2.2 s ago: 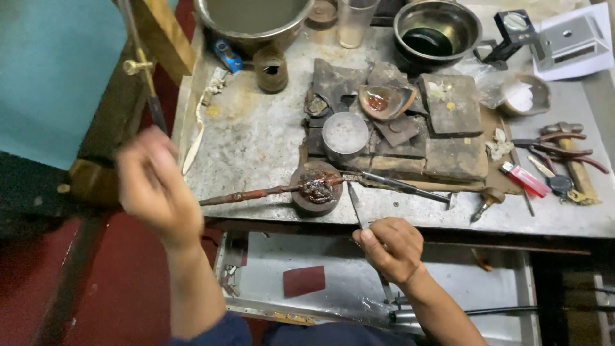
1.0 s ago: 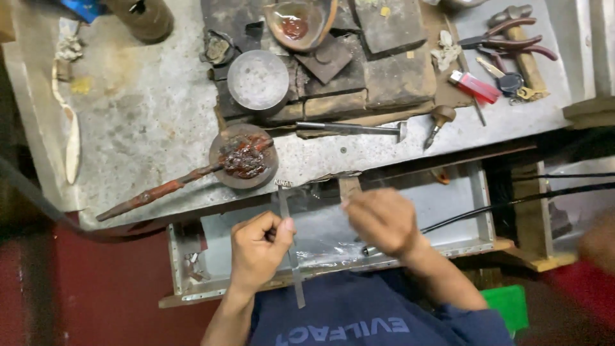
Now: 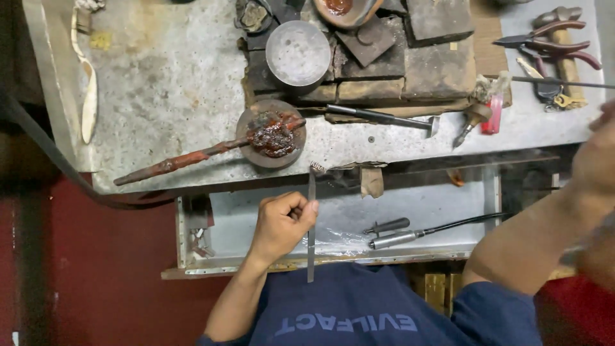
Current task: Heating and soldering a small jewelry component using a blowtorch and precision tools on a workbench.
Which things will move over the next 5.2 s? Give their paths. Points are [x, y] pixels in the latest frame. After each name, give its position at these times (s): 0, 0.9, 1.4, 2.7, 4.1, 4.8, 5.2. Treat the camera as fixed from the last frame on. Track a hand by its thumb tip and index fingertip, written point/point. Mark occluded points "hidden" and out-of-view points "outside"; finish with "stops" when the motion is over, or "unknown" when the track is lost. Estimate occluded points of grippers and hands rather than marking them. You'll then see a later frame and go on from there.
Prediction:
metal tweezers: [311, 226] [310, 215] stops
long thin needle file: [565, 83] [403, 168] [414, 166] [421, 171] [413, 179] [405, 181] [402, 183]
right hand: [610, 86]/[588, 88] [409, 178]/[398, 175] [410, 176]/[398, 175] [409, 179]/[400, 177] [401, 185]/[391, 183] [398, 186]/[388, 185] [393, 187]/[384, 184]

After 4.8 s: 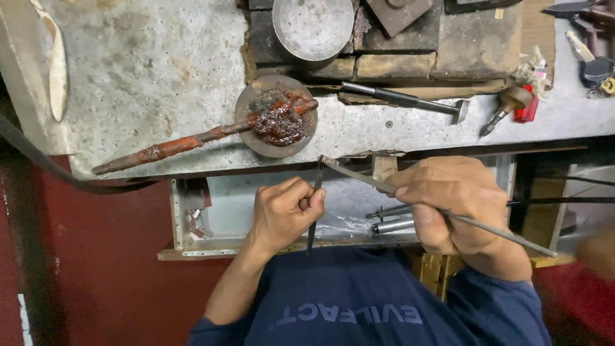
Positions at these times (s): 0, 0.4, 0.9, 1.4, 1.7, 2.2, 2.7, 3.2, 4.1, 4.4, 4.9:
metal tweezers: [314, 208] [316, 206] [315, 206] [315, 207] [314, 204] [306, 185] [303, 180] [301, 168] [302, 167] [304, 166] [308, 164]
small silver lettered ring: [329, 161] [327, 158] [326, 159] [331, 144] [331, 144] [331, 144] [330, 144] [330, 148] [322, 152] stops
long thin needle file: [440, 210] [434, 210] [445, 204] [458, 208] [486, 196] [443, 182] [438, 186] [442, 191] [415, 203] [416, 199] [406, 204]
left hand: [320, 189]/[302, 208] [320, 188]/[303, 208] [319, 187]/[303, 208] [318, 187]/[298, 210] [319, 195]/[302, 210] [310, 196]/[301, 177] [305, 189]/[298, 171] [272, 189]/[286, 179] [268, 199]/[281, 200] [264, 196]/[279, 199] [275, 196]/[289, 205]
right hand: [421, 200]/[407, 195] [414, 200]/[402, 194] [425, 194]/[412, 188] [437, 197]/[423, 193] [471, 189]/[451, 174] [420, 177]/[411, 170] [417, 183]/[405, 173] [413, 182]/[411, 176] [383, 192]/[376, 184] [382, 188]/[379, 179] [370, 189]/[367, 179]

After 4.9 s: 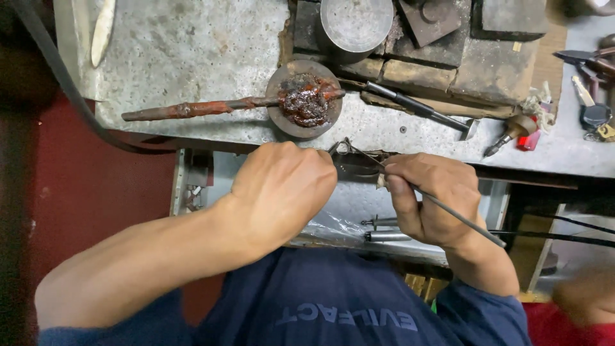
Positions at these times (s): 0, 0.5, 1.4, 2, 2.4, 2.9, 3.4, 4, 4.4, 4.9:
small silver lettered ring: [343, 146] [348, 133] stops
long thin needle file: [426, 195] [452, 162] [459, 145] [440, 152] [434, 156] [441, 166] [430, 158] [422, 133] [412, 131] [400, 126]
left hand: [294, 177]/[306, 188] [277, 161]/[302, 151] [308, 157]/[309, 158] [299, 153]/[296, 179] [299, 154]/[296, 180] [301, 156]/[300, 179] [307, 159]/[305, 176] [314, 162]/[309, 178] stops
right hand: [394, 176]/[391, 168] [413, 151]/[407, 142] [429, 137]/[419, 129] [411, 149]/[402, 139] [401, 152]/[395, 143] [404, 156]/[397, 151] [399, 150]/[393, 148] [389, 137]/[391, 126] [380, 136]/[388, 124] [373, 132]/[384, 121]

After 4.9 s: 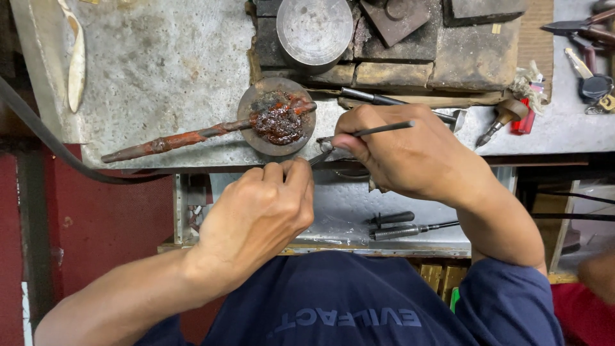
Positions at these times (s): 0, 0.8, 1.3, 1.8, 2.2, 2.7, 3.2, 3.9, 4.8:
metal tweezers: [314, 161] [303, 163] [302, 162] [302, 162] [310, 164] [313, 162] [314, 163] [304, 161] [295, 176]
small silver lettered ring: [325, 144] [324, 142] [324, 142] [324, 143] [327, 143] [325, 141] [326, 143] [323, 141] [318, 122]
long thin needle file: [367, 132] [401, 203] [396, 204] [386, 216] [390, 215] [399, 210] [407, 206] [390, 201] [462, 186]
left hand: [287, 176]/[286, 190] [273, 166]/[286, 163] [266, 170]/[286, 162] [265, 174]/[286, 167] [280, 174]/[287, 172] [283, 177]/[286, 173] [287, 178]/[288, 171] [264, 170]/[277, 190] [293, 190]/[289, 171]
right hand: [341, 140]/[351, 129] [380, 192]/[372, 181] [370, 191]/[370, 180] [361, 204]/[363, 188] [364, 202]/[362, 187] [379, 198]/[375, 185] [378, 191]/[371, 183] [382, 198]/[375, 185] [456, 179]/[448, 170]

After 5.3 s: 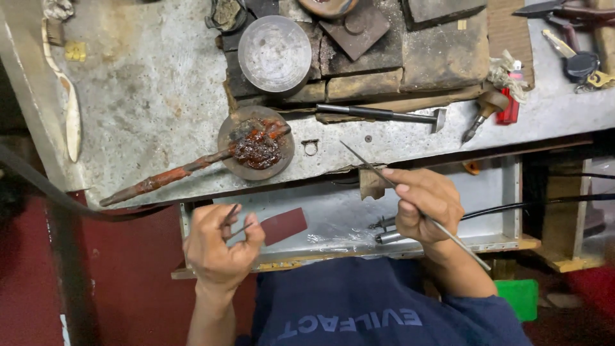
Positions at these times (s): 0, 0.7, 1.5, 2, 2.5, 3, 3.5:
metal tweezers: [234, 223] [197, 183] [178, 203] [256, 206] [268, 197] [265, 193] [270, 196]
small silver lettered ring: [310, 147] [310, 147] [310, 147] [310, 147] [289, 161] [298, 159] [303, 159]
long thin needle file: [415, 205] [370, 208] [370, 201] [364, 191] [364, 197] [350, 226] [342, 218]
left hand: [248, 213]/[231, 202] [234, 177]/[185, 164] [189, 184]/[166, 175] [254, 221]/[249, 201] [273, 212]/[257, 195] [256, 208]/[253, 192] [255, 214]/[257, 194]
right hand: [407, 202]/[403, 189] [358, 206]/[355, 194] [365, 201]/[360, 192] [354, 191]/[348, 182] [357, 199]/[351, 190] [346, 224]/[343, 220] [341, 218]/[336, 215]

